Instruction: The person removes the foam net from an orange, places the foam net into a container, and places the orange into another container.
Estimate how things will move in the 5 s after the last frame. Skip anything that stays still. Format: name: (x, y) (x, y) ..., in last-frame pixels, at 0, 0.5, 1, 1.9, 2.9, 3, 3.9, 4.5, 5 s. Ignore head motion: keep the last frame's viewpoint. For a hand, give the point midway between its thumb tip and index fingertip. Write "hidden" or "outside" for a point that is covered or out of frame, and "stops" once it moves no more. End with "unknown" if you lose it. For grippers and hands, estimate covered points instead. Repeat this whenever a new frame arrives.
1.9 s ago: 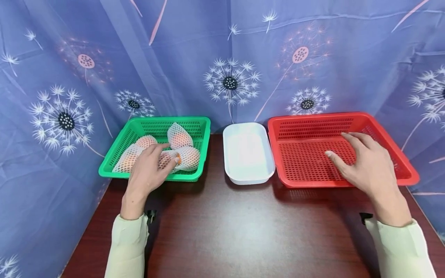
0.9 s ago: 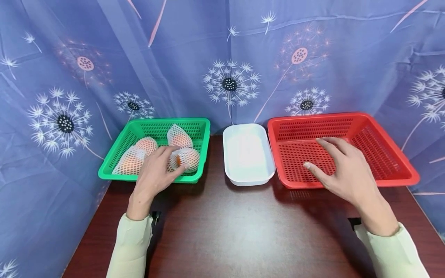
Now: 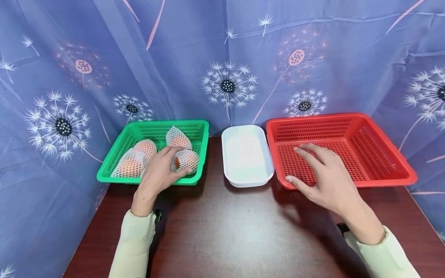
white foam net: (187, 161) (187, 161) (187, 161) (188, 160) (189, 161) (188, 160) (188, 156) (190, 155) (197, 159)
left hand: (190, 159) (192, 158) (192, 158) (194, 157) (190, 159) (190, 158) (190, 154) (192, 152) (200, 155)
right hand: (294, 164) (284, 173) (275, 179) (268, 187) (267, 190) stops

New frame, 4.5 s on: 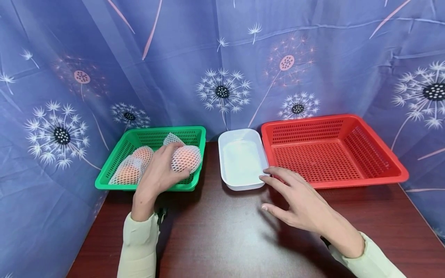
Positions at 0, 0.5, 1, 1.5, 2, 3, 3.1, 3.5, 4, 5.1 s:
orange: (186, 159) (192, 163) (198, 166) (204, 169) (209, 172) (215, 176) (216, 177) (224, 183) (235, 190) (245, 194)
white foam net: (186, 159) (193, 162) (200, 166) (205, 169) (209, 172) (214, 176) (216, 177) (223, 183) (233, 190) (242, 194)
left hand: (189, 156) (196, 159) (204, 163) (209, 167) (213, 170) (219, 174) (221, 175) (226, 181) (237, 189) (245, 192)

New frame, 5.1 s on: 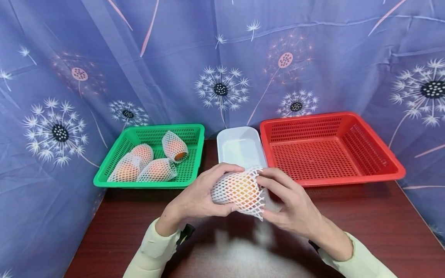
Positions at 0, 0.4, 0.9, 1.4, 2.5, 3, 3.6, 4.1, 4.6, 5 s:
orange: (243, 191) (247, 192) (250, 194) (255, 195) (263, 190) (265, 188) (268, 185) (272, 179) (282, 170) (288, 159)
white foam net: (240, 192) (242, 194) (243, 195) (245, 194) (244, 191) (240, 189) (237, 186) (235, 183) (233, 177) (233, 163)
left hand: (242, 189) (246, 188) (245, 192) (243, 192) (232, 187) (227, 184) (224, 181) (224, 178) (224, 172) (224, 164)
right hand: (258, 193) (257, 194) (258, 197) (258, 196) (265, 191) (264, 188) (263, 186) (270, 180) (280, 169) (286, 159)

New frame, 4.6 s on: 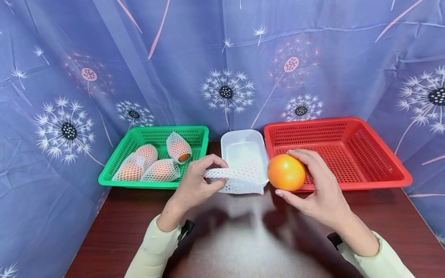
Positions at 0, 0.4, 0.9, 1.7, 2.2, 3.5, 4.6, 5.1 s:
orange: (286, 173) (293, 163) (295, 149) (292, 134) (287, 134) (283, 144) stops
white foam net: (237, 179) (236, 166) (242, 163) (251, 163) (252, 166) (255, 176) stops
left hand: (228, 174) (228, 166) (235, 163) (241, 165) (244, 166) (252, 177) stops
right hand: (285, 172) (290, 162) (294, 148) (290, 132) (287, 134) (284, 146) stops

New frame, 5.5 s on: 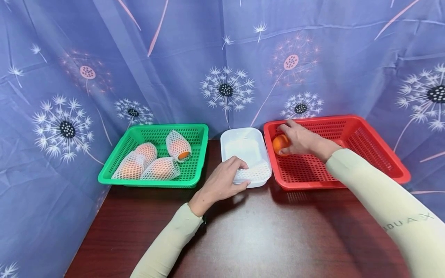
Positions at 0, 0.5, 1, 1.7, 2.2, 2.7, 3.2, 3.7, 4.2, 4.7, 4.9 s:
white foam net: (252, 174) (253, 172) (254, 176) (249, 164) stops
left hand: (249, 176) (244, 172) (250, 176) (249, 174) (246, 174) (241, 174) (235, 173) (225, 169) (213, 166) (196, 165) (190, 164)
right hand: (281, 141) (283, 142) (285, 143) (276, 143) (264, 153) (252, 159) (244, 166) (232, 171) (222, 175) (211, 179) (207, 181)

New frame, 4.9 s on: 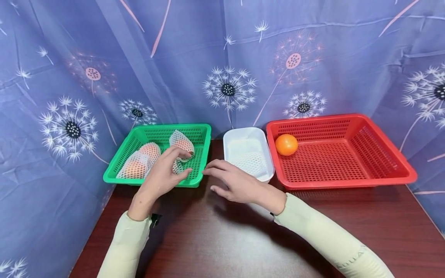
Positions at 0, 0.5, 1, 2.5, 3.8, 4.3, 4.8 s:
orange in white foam net: (164, 168) (164, 168) (164, 168) (169, 167) (170, 167) (171, 165) (173, 163)
left hand: (193, 164) (184, 162) (177, 161) (175, 165) (178, 166) (177, 164) (178, 161)
right hand: (209, 180) (201, 185) (197, 187) (196, 182) stops

